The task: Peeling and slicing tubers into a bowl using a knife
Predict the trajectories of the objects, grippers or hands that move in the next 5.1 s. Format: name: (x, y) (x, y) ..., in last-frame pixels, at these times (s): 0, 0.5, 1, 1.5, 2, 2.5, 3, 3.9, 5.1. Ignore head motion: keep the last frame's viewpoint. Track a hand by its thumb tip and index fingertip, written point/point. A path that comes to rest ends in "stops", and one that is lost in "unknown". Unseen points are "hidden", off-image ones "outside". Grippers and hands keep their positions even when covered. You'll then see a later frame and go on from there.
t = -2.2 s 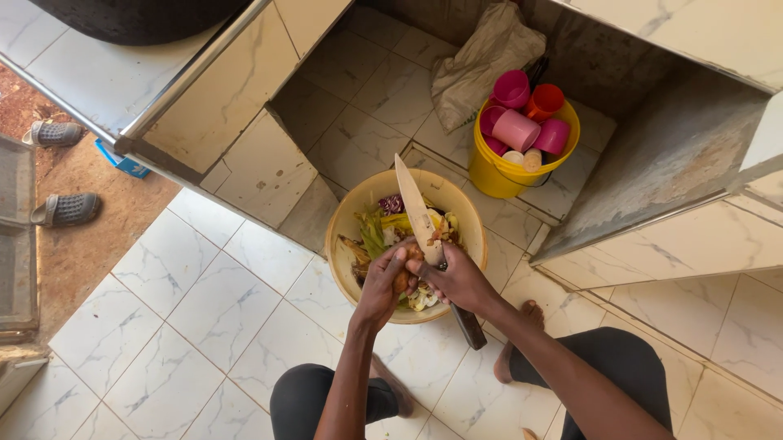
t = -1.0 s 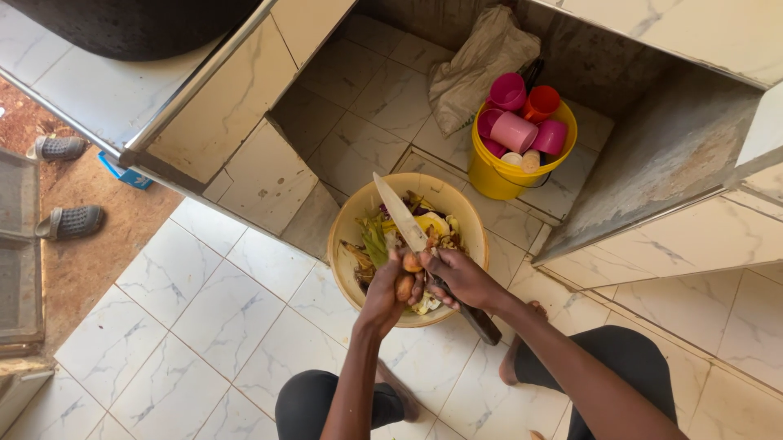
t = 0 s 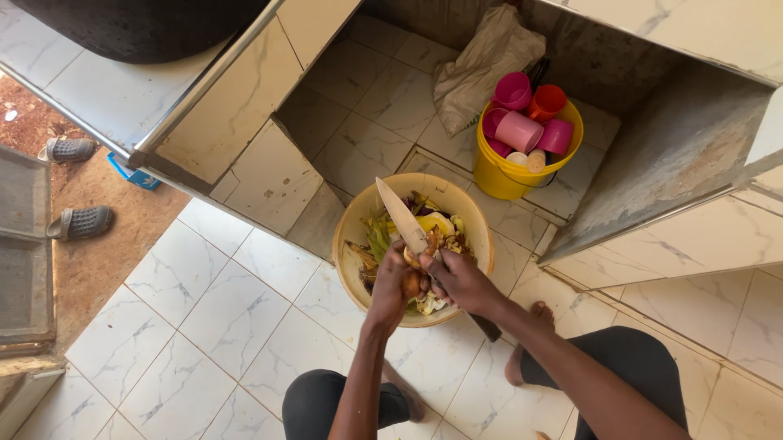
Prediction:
small brown potato: (412, 257) (418, 252) (415, 264) (414, 249) (416, 251) (414, 262) (415, 259) (316, 241) hidden
small brown potato: (410, 285) (416, 284) (408, 291) (413, 286) (413, 283) (407, 289) (408, 286) hidden (408, 257)
left hand: (401, 255)/(415, 242) (413, 255)/(420, 241) (405, 255)/(429, 270) (400, 255)/(420, 249) (408, 249)/(425, 250) (395, 255)/(425, 260) (399, 254)/(420, 247) (313, 239)/(312, 224) (393, 256)/(400, 238)
right hand: (423, 255)/(432, 278) (425, 252)/(435, 275) (418, 263)/(432, 279) (424, 259)/(432, 280) (427, 252)/(434, 277) (413, 268)/(431, 287) (422, 262)/(428, 281) (424, 246)/(437, 259) (408, 259)/(422, 270)

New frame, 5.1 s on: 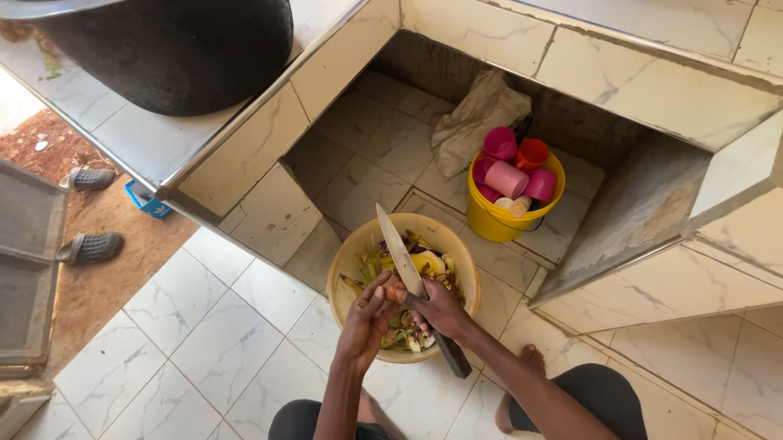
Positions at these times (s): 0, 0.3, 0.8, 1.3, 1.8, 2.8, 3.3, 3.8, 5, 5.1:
left hand: (381, 289)/(389, 273) (387, 288)/(393, 274) (389, 288)/(395, 273) stops
right hand: (394, 292)/(407, 302) (393, 287)/(407, 302) (396, 286)/(412, 300) (398, 285)/(418, 268) (406, 277)/(413, 298) (401, 286)/(413, 306) (405, 283)/(419, 298) (406, 285)/(416, 289) (406, 286)/(416, 305) (405, 283)/(417, 302)

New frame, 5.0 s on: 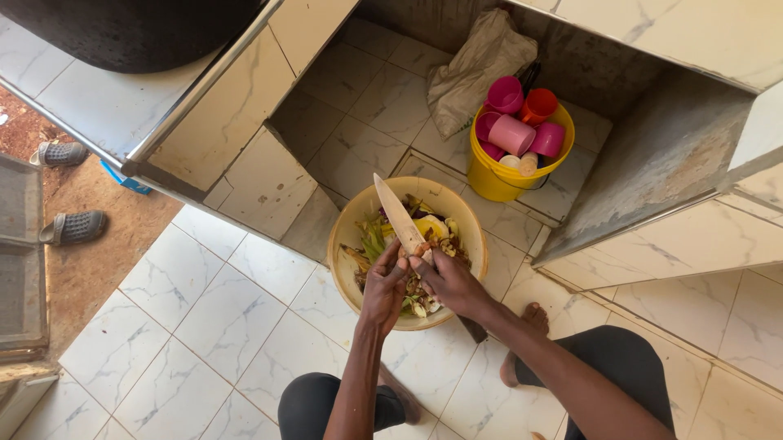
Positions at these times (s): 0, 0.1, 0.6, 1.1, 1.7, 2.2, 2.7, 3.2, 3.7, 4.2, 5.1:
small brown potato: (407, 255) (405, 258) (404, 257) (403, 260) (407, 252) (407, 260) (404, 254) (397, 262) (413, 254) (411, 256) (384, 263)
left hand: (405, 261)/(402, 238) (400, 259)/(405, 239) (403, 259)/(402, 239) (401, 258)/(399, 241) (401, 258)/(400, 248) (393, 256)/(408, 240) (397, 259)/(396, 240) (372, 251)/(403, 246) (405, 257)/(412, 238) (400, 252)/(413, 234) (374, 248)/(385, 242)
right hand: (413, 258)/(424, 277) (412, 256)/(425, 275) (410, 258)/(422, 277) (409, 258)/(420, 280) (413, 253)/(424, 276) (407, 266)/(422, 282) (409, 260)/(420, 281) (405, 260)/(416, 282) (418, 249)/(424, 274) (416, 250)/(424, 273) (437, 238)/(425, 277)

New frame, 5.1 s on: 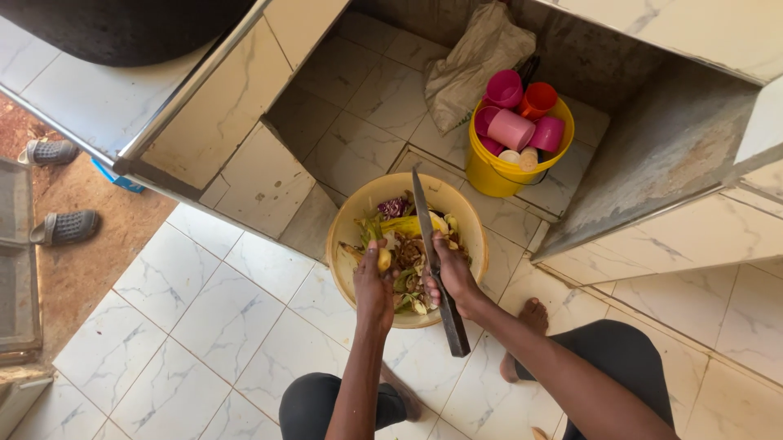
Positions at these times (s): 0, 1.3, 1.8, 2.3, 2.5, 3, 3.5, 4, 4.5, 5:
large kitchen knife with dark handle: (434, 263) (426, 254) (419, 258) (432, 259) (431, 255) (426, 261) (429, 256) (421, 256) (434, 259) (436, 257)
left hand: (374, 244)/(385, 238) (398, 250)/(403, 234) (392, 245)/(401, 233) (406, 258)/(407, 233) (407, 259)/(402, 233) (396, 247)/(406, 230) (410, 252)/(406, 235) (412, 251)/(402, 234) (392, 248)/(407, 233) (396, 255)/(409, 234)
right hand: (438, 233)/(427, 273) (407, 256)/(419, 269) (411, 251)/(417, 273) (411, 256)/(425, 274) (412, 255)/(425, 277) (410, 253)/(423, 280) (415, 246)/(424, 258) (409, 247)/(415, 276) (436, 230)/(422, 270) (405, 260)/(424, 266)

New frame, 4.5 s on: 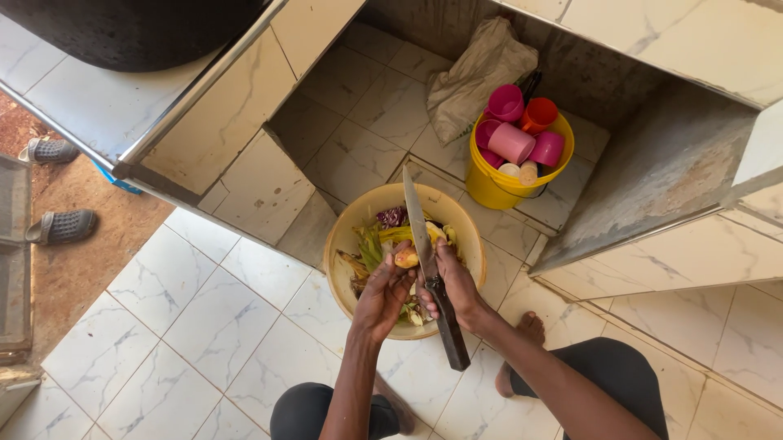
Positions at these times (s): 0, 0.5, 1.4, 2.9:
right hand: (434, 240)/(419, 280) (402, 270)/(421, 276) (402, 267)/(412, 296) (396, 274)/(410, 283)

